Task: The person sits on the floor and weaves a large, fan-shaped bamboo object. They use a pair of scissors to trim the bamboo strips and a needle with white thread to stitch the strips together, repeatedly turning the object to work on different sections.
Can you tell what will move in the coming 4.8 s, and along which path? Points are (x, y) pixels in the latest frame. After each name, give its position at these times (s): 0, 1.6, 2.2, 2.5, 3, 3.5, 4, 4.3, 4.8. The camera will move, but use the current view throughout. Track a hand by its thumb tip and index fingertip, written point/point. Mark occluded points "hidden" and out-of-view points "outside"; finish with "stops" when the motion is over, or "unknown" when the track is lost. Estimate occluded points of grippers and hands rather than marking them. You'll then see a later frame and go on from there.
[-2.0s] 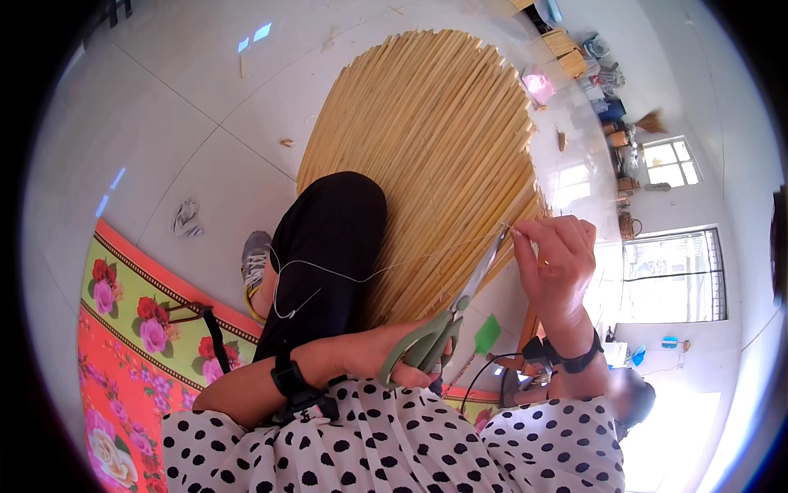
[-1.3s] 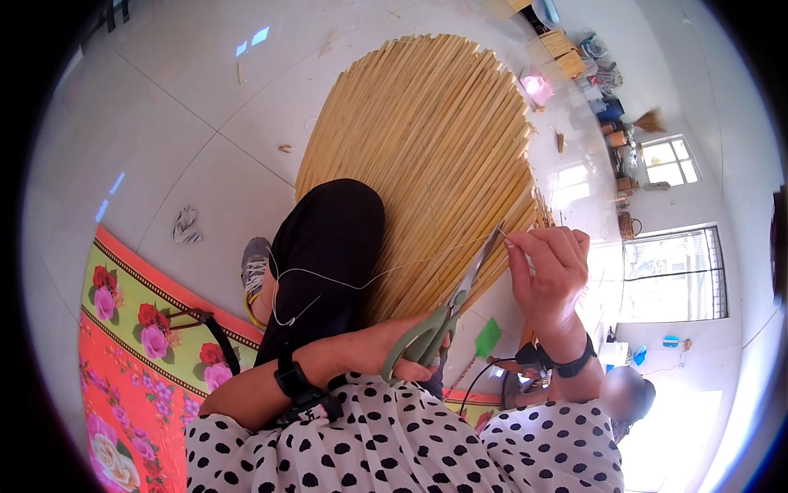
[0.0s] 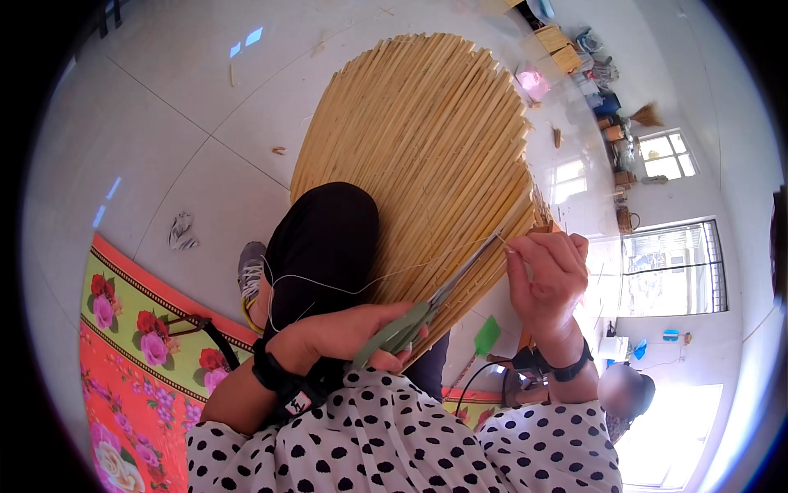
left hand: (404, 373)/(423, 337) (405, 347)/(409, 313) (411, 355)/(410, 317) (410, 352)/(411, 316) (404, 343)/(406, 309) (404, 351)/(409, 315) (405, 352)/(409, 316) (405, 349)/(408, 316) (410, 356)/(407, 319)

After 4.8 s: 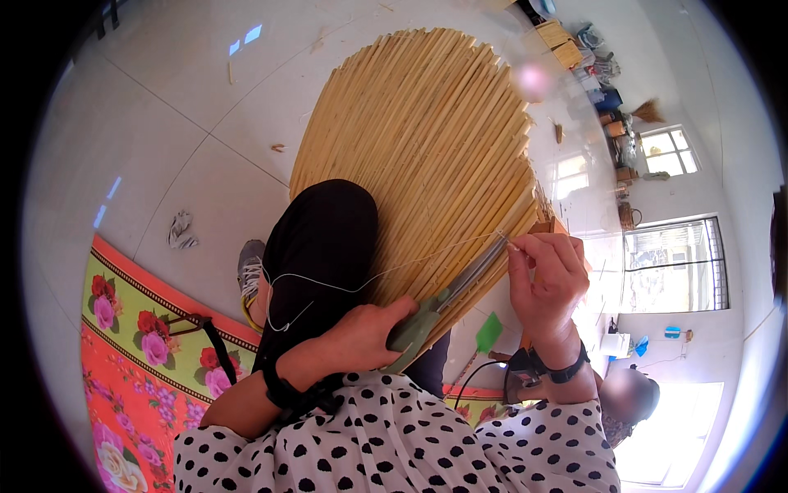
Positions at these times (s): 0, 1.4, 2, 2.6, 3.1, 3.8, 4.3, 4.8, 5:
green-handled scissors: (432, 306) (409, 210) (456, 158) (466, 159) (473, 161) (464, 167) (466, 164) (488, 178) (493, 188)
needle with white thread: (355, 291) (320, 283) (314, 281) (311, 279) (312, 280) (315, 281) (317, 281) (326, 285) (330, 286)
left hand: (410, 354)/(407, 317) (422, 286)/(403, 239) (457, 223)/(446, 185) (461, 222)/(452, 185) (464, 227)/(453, 189) (460, 231)/(448, 196) (475, 236)/(462, 196) (474, 240)/(466, 203) (478, 240)/(471, 205)
right hand: (515, 251)/(517, 243) (511, 243)/(517, 235) (509, 238)/(515, 228) (512, 232)/(512, 229) (503, 241)/(504, 241) (514, 244)/(517, 234) (500, 242)/(499, 233) (505, 259)/(508, 247) (502, 257)/(506, 249)

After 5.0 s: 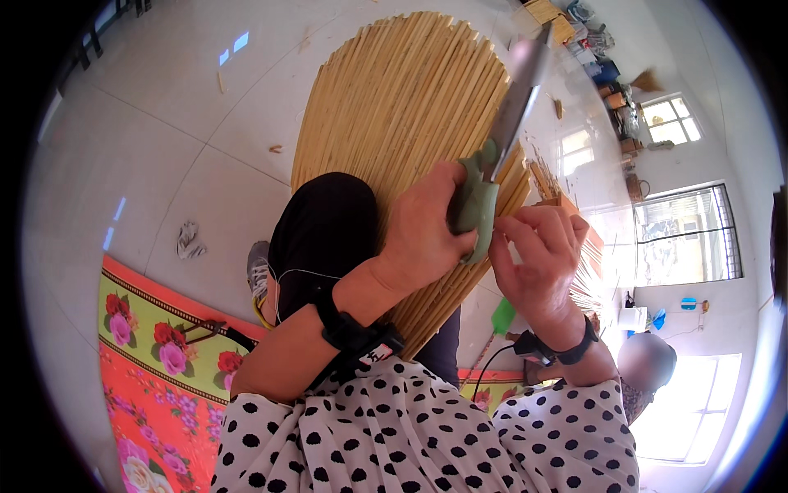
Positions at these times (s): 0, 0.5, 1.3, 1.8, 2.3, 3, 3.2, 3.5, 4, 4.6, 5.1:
green-handled scissors: (486, 164) (477, 160) (449, 301) (453, 304) (456, 297) (447, 286) (427, 267) (427, 268) (415, 273) (444, 139) (456, 148)
needle with white thread: (332, 277) (327, 276) (356, 276) (354, 276) (354, 277) (353, 277) (353, 277) (353, 277) (353, 277) (311, 272) (333, 275)
left hand: (477, 218)/(465, 183) (472, 213)/(461, 178) (429, 386)/(451, 343) (433, 386)/(455, 350) (437, 372)/(457, 341) (427, 371)/(450, 329) (411, 362)/(440, 313) (412, 352)/(434, 309) (413, 344)/(422, 305) (453, 210)/(436, 167) (472, 216)/(447, 175)
right hand: (502, 233)/(505, 225) (508, 224)/(510, 217) (517, 211)/(519, 205) (517, 213)/(519, 205) (513, 221)/(515, 213) (539, 233)/(542, 227) (586, 222)/(583, 232) (554, 208)/(562, 211) (497, 224)/(499, 203) (502, 223)/(510, 202) (501, 215)/(501, 207)

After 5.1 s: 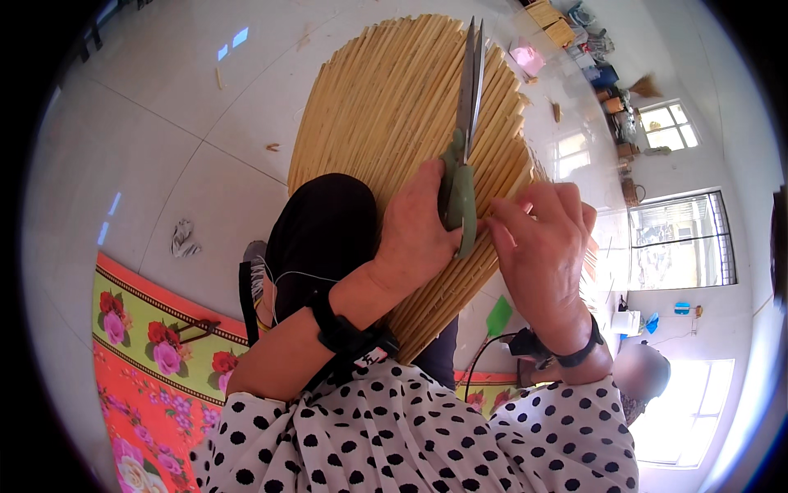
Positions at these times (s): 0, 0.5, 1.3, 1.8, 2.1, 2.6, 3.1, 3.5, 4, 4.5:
green-handled scissors: (459, 154) (429, 177) (454, 314) (467, 307) (473, 302) (438, 282) (175, 291) (211, 370) hidden hidden
fan-shaped bamboo panel: (406, 145) (406, 145) (402, 160) (401, 161) (402, 161) (409, 162) (424, 167) (427, 169) (423, 167) (418, 142)
needle with white thread: (332, 280) (341, 282) (354, 282) (355, 281) (357, 280) (358, 281) (358, 281) (358, 281) (358, 281) (308, 276)
left hand: (473, 223)/(449, 181) (464, 263)/(441, 214) (435, 398)/(455, 357) (451, 391)/(467, 354) (460, 384)/(471, 353) (433, 368)/(440, 326) (196, 295)/(182, 294) (225, 370)/(220, 374) (218, 244)/(211, 229) (461, 219)/(463, 211)
right hand: (504, 224)/(504, 216) (508, 224)/(506, 213) (517, 216)/(515, 206) (511, 208)/(514, 203) (516, 214)/(516, 205) (564, 216)/(564, 211) (532, 229)/(542, 228) (514, 228)/(523, 235) (506, 241)/(512, 210) (476, 230)/(493, 204)

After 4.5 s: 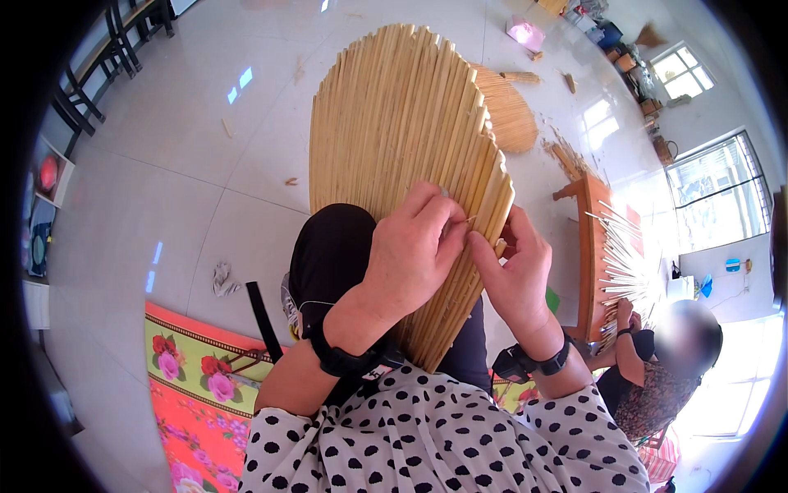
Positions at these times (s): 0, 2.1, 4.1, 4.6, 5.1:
fan-shaped bamboo panel: (409, 154) (402, 173) (410, 182) stops
needle with white thread: (323, 303) (342, 332) (283, 320) (347, 259) (351, 255)
left hand: (455, 227)/(453, 219) (276, 281)/(276, 281) (56, 213)/(64, 190) (399, 292)/(395, 290) (418, 303)/(413, 298)
right hand: (473, 235)/(489, 203) (464, 214)/(469, 205) (470, 258)/(453, 249) (460, 232)/(463, 229) (463, 222)/(472, 229)

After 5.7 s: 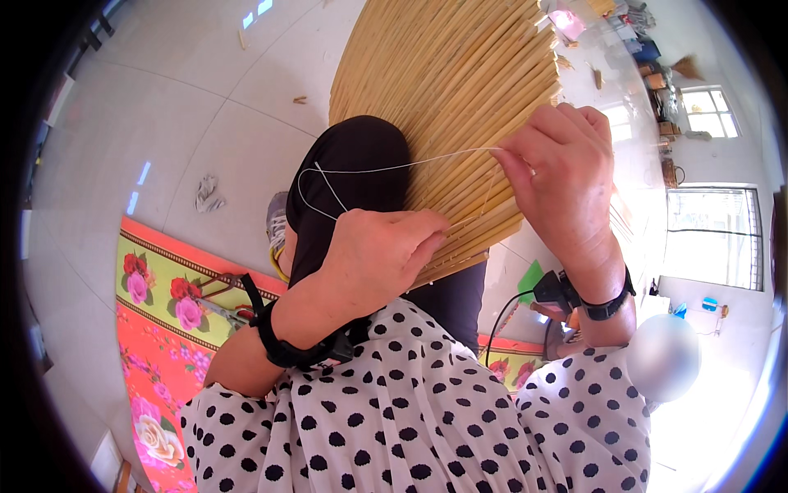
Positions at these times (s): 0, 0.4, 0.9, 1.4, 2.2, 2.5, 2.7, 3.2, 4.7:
fan-shaped bamboo panel: (448, 108) (448, 108) (448, 108) (448, 108) (448, 108) (448, 108) (448, 108) (448, 108) (427, 112)
needle with white thread: (367, 171) (369, 171) (372, 171) (370, 171) (367, 172) (368, 171) (368, 171) (369, 170) (388, 189)
left hand: (433, 239)/(438, 228) (435, 235)/(437, 226) (434, 232)/(435, 223) (427, 233)/(428, 227) (432, 232)/(432, 229) (434, 233)/(432, 230) (435, 234)/(432, 231) (436, 222)/(427, 226) (414, 230)/(427, 221)
right hand: (507, 151)/(516, 151) (504, 151)/(518, 151) (509, 149)/(517, 155) (504, 144)/(512, 146) (504, 143)/(514, 139) (503, 145)/(514, 141) (505, 143)/(515, 142) (505, 139)/(518, 142) (455, 257)/(463, 213)

